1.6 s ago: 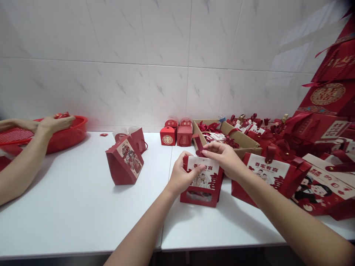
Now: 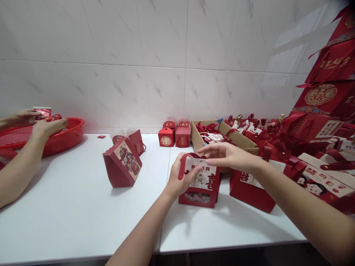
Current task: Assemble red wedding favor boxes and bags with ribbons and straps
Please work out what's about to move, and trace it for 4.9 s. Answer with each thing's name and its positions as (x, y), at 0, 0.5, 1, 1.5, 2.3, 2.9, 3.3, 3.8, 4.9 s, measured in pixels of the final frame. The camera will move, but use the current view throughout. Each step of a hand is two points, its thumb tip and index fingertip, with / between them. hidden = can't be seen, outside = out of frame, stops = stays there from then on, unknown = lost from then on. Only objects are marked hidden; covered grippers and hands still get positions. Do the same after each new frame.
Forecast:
red favor box with window and white flap: (200, 182) (195, 173) (197, 170) (198, 173) (196, 174) (195, 175) (196, 175) (197, 177) (196, 178)
red leather strap: (185, 160) (180, 146) (187, 147) (187, 150) (185, 153) (185, 155) (186, 157) (190, 154) (192, 154)
left hand: (201, 165)/(194, 160) (175, 161)/(174, 154) unknown
right hand: (206, 162)/(197, 154) (199, 152)/(195, 149) (204, 156)/(201, 150) (203, 162)/(201, 156) (200, 164)/(199, 157) (201, 164)/(199, 158) (202, 165)/(199, 159) (201, 166)/(200, 161) (199, 165)/(200, 160)

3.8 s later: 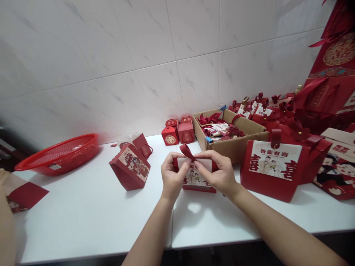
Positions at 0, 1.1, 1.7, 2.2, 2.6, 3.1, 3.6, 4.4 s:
left hand: (190, 160)/(184, 159) (191, 159)/(183, 164) (190, 160)/(183, 162) (195, 163)/(183, 163) (195, 159)/(183, 163) (194, 160)/(188, 158) (195, 162)/(189, 162) (162, 150)/(173, 149)
right hand: (199, 163)/(196, 158) (196, 162)/(197, 157) (196, 163)/(197, 157) (196, 163)/(197, 158) (197, 164)/(197, 157) (198, 159)/(200, 154) (200, 158)/(205, 157) (213, 200)/(214, 166)

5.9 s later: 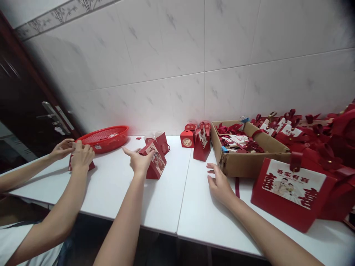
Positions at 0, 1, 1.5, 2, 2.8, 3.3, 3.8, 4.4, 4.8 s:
red favor box with bride illustration: (154, 161) (205, 187) (199, 187) (197, 184) (200, 188) (200, 188) (200, 188) (200, 185) (206, 174)
red leather strap: hidden hidden hidden hidden hidden hidden hidden (238, 131) (223, 171)
left hand: (153, 149)/(125, 146) (198, 162)/(200, 158) (201, 164)/(199, 166) (201, 164)/(195, 166) (200, 165)/(195, 168) (200, 165)/(195, 168) (199, 165)/(194, 168) (197, 161)/(193, 165) (199, 159)/(197, 153)
right hand: (210, 177)/(207, 166) (211, 167)/(212, 163) (208, 170)/(210, 167) (232, 133)/(231, 137) (241, 135)/(245, 136) unknown

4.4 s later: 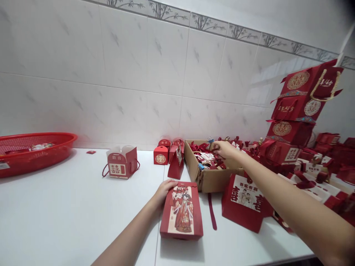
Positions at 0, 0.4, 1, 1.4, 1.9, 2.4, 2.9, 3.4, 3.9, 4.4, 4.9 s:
red favor box with bride illustration: (182, 210) (188, 195) (195, 195) (195, 195) (195, 195) (194, 198) (195, 199) (195, 203) (198, 205) (200, 202) (201, 204)
red leather strap: (212, 151) (213, 189) (205, 207) (206, 220) (217, 234) (231, 190) (206, 193) (198, 191) (201, 187) (200, 194) (188, 191)
left hand: (180, 182)/(174, 186) (183, 179)/(180, 173) (194, 200)/(203, 201) (195, 212)/(200, 212) (210, 222)/(208, 223) (189, 182)/(184, 167) (187, 190)/(194, 188) (187, 192)/(194, 188) (196, 196)/(189, 178) (207, 210)/(206, 207) (191, 192)/(187, 195)
right hand: (214, 152)/(213, 152) (218, 189)/(218, 191) (209, 203)/(205, 211) (210, 213)/(207, 224) (218, 230)/(220, 236) (246, 184)/(241, 189) (206, 193)/(206, 193) (199, 190)/(198, 191) (201, 187)/(206, 189) (205, 185)/(209, 188) (206, 185)/(211, 189)

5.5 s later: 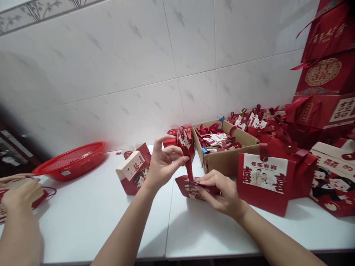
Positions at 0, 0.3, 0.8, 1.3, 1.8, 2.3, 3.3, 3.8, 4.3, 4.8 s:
red favor box with bride illustration: (195, 188) (190, 184) (191, 189) (190, 188) (191, 189) (193, 187) (195, 186) (195, 184) (191, 186) (188, 190)
red leather strap: (188, 164) (188, 167) (185, 186) (185, 183) (185, 181) (186, 191) (183, 185) (185, 180) (183, 168) (182, 166)
left hand: (188, 160)/(178, 142) (187, 171)/(187, 159) (188, 187)/(192, 181) (188, 180)/(192, 183) (187, 178)/(188, 183) (188, 191)/(194, 185) (190, 186)/(191, 186) (191, 185)/(188, 180) (188, 173)/(182, 168) (183, 167)/(181, 166)
right hand: (201, 189)/(200, 188) (198, 194)/(194, 196) (197, 195)/(193, 194) (199, 192)/(195, 190) (199, 194)/(195, 191) (199, 189)/(196, 189) (199, 188)/(194, 186) (198, 188)/(195, 186) (194, 179)/(198, 173) (189, 180)/(194, 174)

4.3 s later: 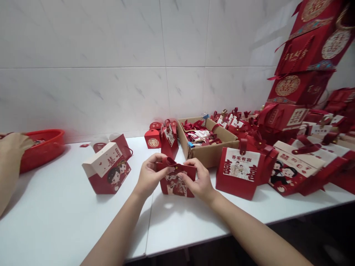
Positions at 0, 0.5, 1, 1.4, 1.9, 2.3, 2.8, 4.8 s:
red favor box with bride illustration: (177, 180) (174, 185) (177, 182) (178, 175) (225, 175) (223, 171) (222, 172) (222, 178)
larger red favor box with white couple flap: (240, 172) (240, 172) (240, 172) (240, 174) (254, 173) (251, 171) (242, 164) (247, 170)
red leather strap: (170, 162) (169, 160) (174, 154) (167, 146) hidden hidden hidden hidden
red leather strap: (211, 179) (211, 179) (211, 179) (211, 179) (211, 179) (211, 179) (211, 179) (159, 174)
left hand: (175, 167)/(168, 162) (170, 161)/(167, 160) (178, 169)/(170, 157) (172, 164)/(169, 160) (234, 195)/(224, 176) (227, 191)/(216, 171) (227, 194)/(214, 174) (169, 192)/(165, 179)
right hand: (181, 172)/(185, 167) (176, 174)/(181, 168) (218, 172)/(236, 151) (253, 166)/(263, 151) (248, 183)/(265, 162) (248, 195)/(274, 184) (241, 198)/(247, 182) unknown

